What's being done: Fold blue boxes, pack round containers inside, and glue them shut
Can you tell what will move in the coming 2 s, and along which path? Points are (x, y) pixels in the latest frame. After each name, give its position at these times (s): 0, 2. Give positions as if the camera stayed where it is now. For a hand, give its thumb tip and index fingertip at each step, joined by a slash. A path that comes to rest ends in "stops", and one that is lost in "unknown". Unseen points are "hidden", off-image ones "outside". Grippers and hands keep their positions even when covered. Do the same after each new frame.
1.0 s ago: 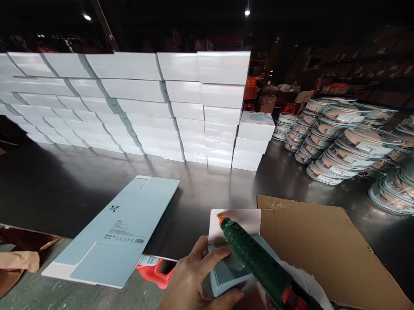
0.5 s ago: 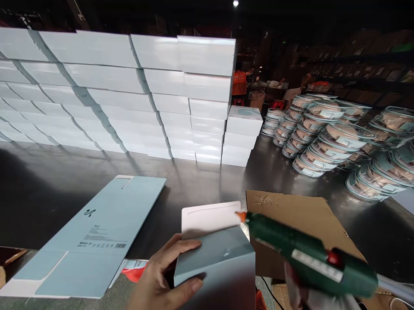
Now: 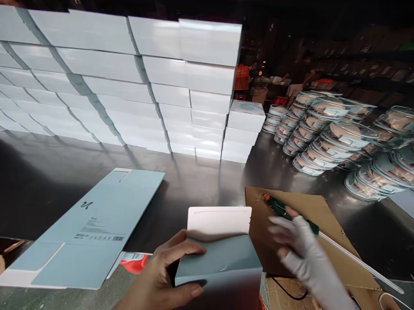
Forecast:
light blue cardboard box: (219, 265) (213, 216)
left hand: (199, 282)/(199, 251) (196, 216)/(196, 207)
right hand: (275, 267)/(276, 209) (302, 148)/(303, 144)

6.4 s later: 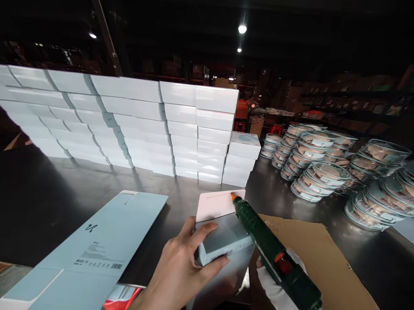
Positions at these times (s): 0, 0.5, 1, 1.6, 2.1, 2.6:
green hot glue gun: hidden (295, 235) (276, 238) stops
light blue cardboard box: (223, 241) (215, 243) (216, 242) (212, 246) (233, 172) (245, 131)
left hand: (222, 252)/(218, 227) (202, 257)/(205, 228) (203, 265)/(206, 235) (201, 262)/(207, 251) (192, 228)/(189, 202) (125, 210)/(121, 206)

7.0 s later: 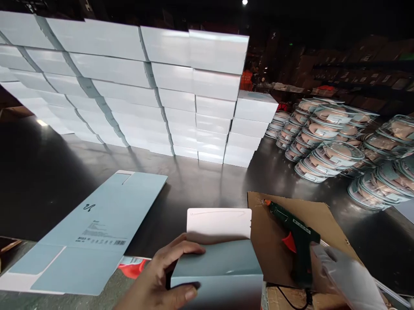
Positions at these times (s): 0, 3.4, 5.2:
light blue cardboard box: (218, 263) (236, 231) (230, 216)
left hand: (197, 286)/(201, 252) (196, 261)/(207, 200) (232, 227)/(234, 203)
right hand: (300, 239)/(307, 249) (262, 213)/(256, 194) unknown

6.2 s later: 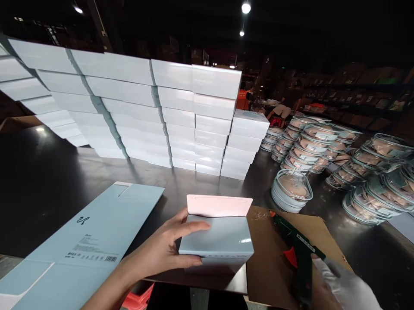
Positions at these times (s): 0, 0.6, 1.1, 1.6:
light blue cardboard box: (217, 236) (216, 241) (217, 237) (322, 141)
left hand: (199, 260)/(209, 229) (199, 257)/(196, 228) (197, 252)/(203, 241) (168, 220)/(174, 209)
right hand: (306, 247)/(303, 244) (239, 265)/(229, 231) (235, 253)/(234, 225) (298, 174)/(321, 153)

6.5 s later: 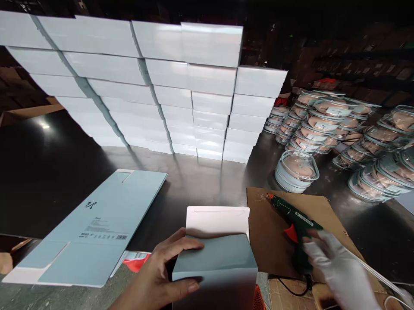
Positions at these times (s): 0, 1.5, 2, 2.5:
light blue cardboard box: (215, 258) hidden (207, 223) (229, 227)
round lidded container: (299, 167) (299, 167) (279, 179) (236, 206)
right hand: (294, 239)/(294, 228) (297, 205)/(279, 188) unknown

